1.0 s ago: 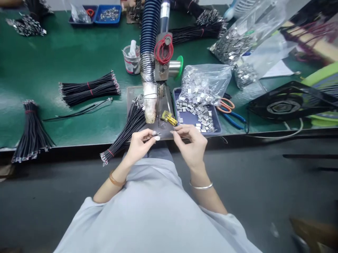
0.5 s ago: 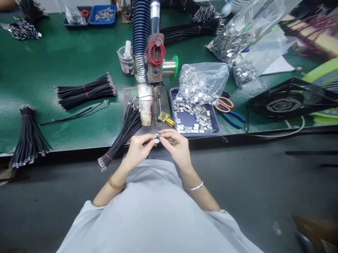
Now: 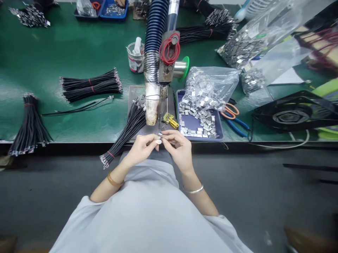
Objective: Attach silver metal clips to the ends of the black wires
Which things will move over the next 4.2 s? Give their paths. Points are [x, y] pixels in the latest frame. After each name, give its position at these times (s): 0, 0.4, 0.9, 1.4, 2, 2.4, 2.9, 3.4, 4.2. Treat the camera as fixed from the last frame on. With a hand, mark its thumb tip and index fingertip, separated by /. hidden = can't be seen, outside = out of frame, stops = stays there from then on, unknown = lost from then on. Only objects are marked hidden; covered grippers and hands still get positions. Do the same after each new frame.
black wire with white end piece: [156, 141] [155, 137] [154, 133] [155, 131] [155, 131] [155, 131] [156, 133] [155, 132] [156, 136]
left hand: [162, 139]/[159, 148] [163, 139]/[157, 141] [163, 135]/[159, 140] [161, 134]/[160, 137] [162, 132]/[160, 136] [161, 133]/[161, 136] [162, 135]/[162, 138] stops

